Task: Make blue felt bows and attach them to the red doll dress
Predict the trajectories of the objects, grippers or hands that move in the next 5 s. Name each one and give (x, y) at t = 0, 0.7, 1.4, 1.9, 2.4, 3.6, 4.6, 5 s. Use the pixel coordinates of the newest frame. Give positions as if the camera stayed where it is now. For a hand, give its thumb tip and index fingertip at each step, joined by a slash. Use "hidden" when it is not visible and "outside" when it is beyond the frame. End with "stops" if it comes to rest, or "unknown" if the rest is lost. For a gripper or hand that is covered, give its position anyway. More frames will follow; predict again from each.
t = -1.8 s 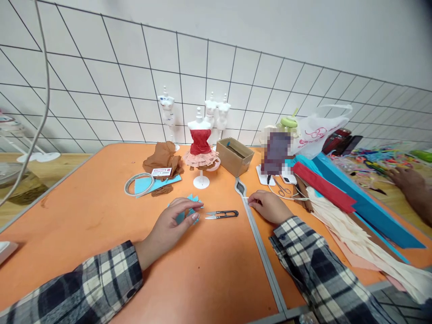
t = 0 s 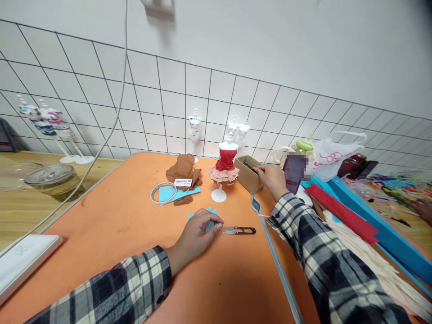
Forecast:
small white tape piece: hidden hidden (221, 219) (223, 225) (224, 223) (221, 231) (222, 231) (225, 230)
left hand: (219, 224)/(222, 225) (220, 223)/(219, 229) (217, 216)/(214, 216) (220, 223)/(215, 223) (218, 222)/(216, 225) (218, 231)/(222, 234) (218, 235)/(221, 241) (222, 236)/(221, 244)
right hand: (257, 169)/(256, 168) (259, 168)/(256, 166) (227, 224)/(224, 221) (223, 228)/(219, 228) (227, 222)/(226, 225) (224, 232)/(220, 233) (226, 233)/(224, 235) (227, 228)/(228, 230)

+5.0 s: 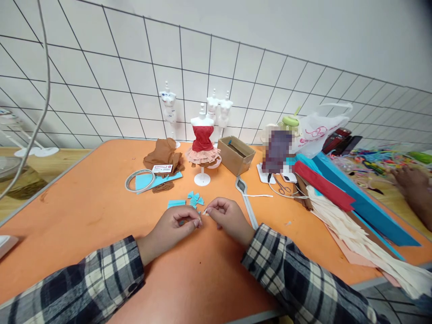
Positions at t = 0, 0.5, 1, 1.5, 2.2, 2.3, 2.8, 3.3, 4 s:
left hand: (200, 220)/(199, 228) (201, 221)/(201, 228) (201, 221)/(202, 228) (201, 216)/(202, 223) (199, 212)/(204, 217) (200, 212)/(204, 217) (201, 215)/(208, 217) (185, 198)/(189, 194) (184, 194)/(188, 189)
right hand: (205, 211)/(208, 213) (248, 153)/(243, 159) (244, 148)/(245, 150) (244, 147)/(244, 144) (203, 210)/(201, 206) (203, 211)/(202, 208) (206, 214)/(202, 212) (206, 212)/(210, 183) (203, 215)/(211, 180)

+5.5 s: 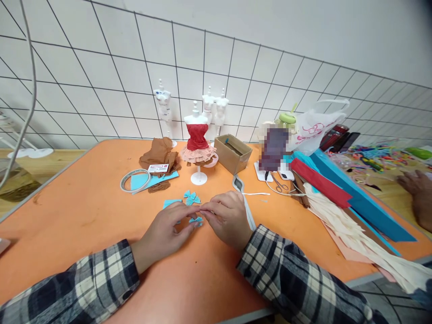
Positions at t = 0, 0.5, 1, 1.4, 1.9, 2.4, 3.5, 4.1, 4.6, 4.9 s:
blue felt bow: (197, 220) (199, 222) (196, 217) (197, 216) (204, 228) (203, 221) (198, 217) stops
left hand: (195, 220)/(203, 210) (196, 222)/(204, 220) (200, 217)/(198, 209) (201, 215)/(197, 206) (207, 224)/(203, 222) (204, 217)/(203, 211) (200, 216)/(194, 205) (197, 215)/(194, 202) stops
right hand: (202, 210)/(201, 209) (203, 215)/(203, 217) (202, 215)/(201, 217) (209, 207)/(206, 207) (205, 207)/(204, 208) (208, 205)/(206, 205) (203, 215)/(200, 216) (207, 219)/(198, 218) (207, 218)/(198, 220) (210, 213)/(200, 212)

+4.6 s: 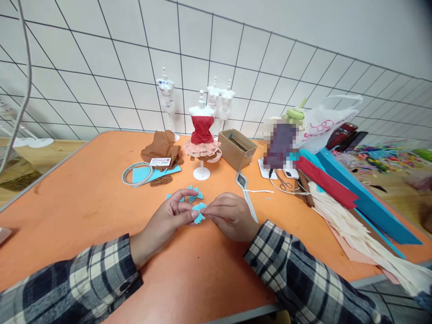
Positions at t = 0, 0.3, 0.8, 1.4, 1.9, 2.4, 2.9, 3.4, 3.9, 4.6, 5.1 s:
blue felt bow: (198, 213) (199, 213) (201, 223) (203, 214) (203, 207) (204, 211) (203, 199) (198, 141) (195, 142) (200, 145) (202, 147)
left hand: (200, 212)/(198, 196) (200, 213)/(198, 196) (201, 219)/(204, 200) (194, 206)/(201, 198) (201, 209)/(199, 211) (203, 212)/(200, 217) (200, 203)/(199, 204) (201, 170)/(195, 159) (199, 166)/(205, 167) stops
right hand: (210, 214)/(201, 216) (213, 209)/(203, 208) (206, 217)/(204, 217) (204, 213)/(205, 211) (203, 213)/(205, 195) (205, 208)/(208, 206) (206, 198)/(210, 198) (205, 142)/(209, 142) (201, 141)/(204, 136) (204, 143)/(208, 142) (206, 144)/(210, 145)

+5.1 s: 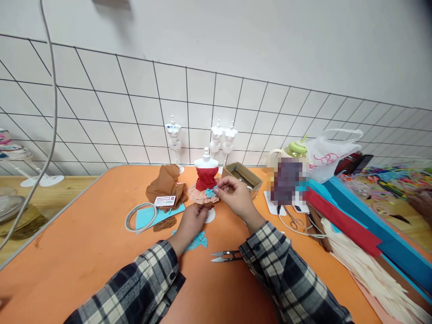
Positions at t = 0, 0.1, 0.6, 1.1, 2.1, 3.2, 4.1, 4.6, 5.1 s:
right hand: (214, 190)/(218, 189) (214, 191)/(218, 191) (212, 191)/(218, 192) (217, 194)/(221, 187) (223, 197)/(214, 191) (216, 190)/(218, 191) (237, 223)/(234, 218) (260, 213)/(259, 222) (267, 222)/(273, 232)

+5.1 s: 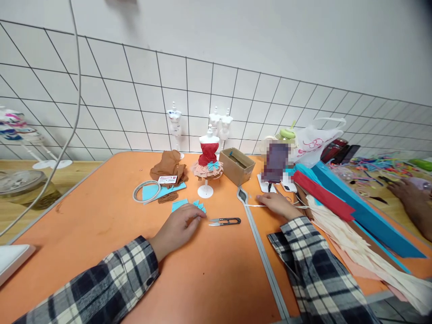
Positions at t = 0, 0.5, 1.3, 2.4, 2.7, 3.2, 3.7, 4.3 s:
long white tape strip: (257, 206) (261, 203) hidden hidden hidden (207, 221) hidden hidden
left hand: (197, 218)/(206, 218) (198, 218)/(207, 219) (211, 226)/(214, 206) (207, 223)/(210, 225) (207, 222)/(207, 225) (202, 214)/(206, 207) (204, 223)/(208, 225) (202, 209)/(207, 215)
right hand: (258, 197)/(263, 207) (266, 207)/(265, 208) (227, 212)/(226, 215) (219, 218)/(214, 217) (218, 219)/(212, 210) (218, 219)/(217, 220) (213, 224)/(211, 224) (213, 236)/(206, 235)

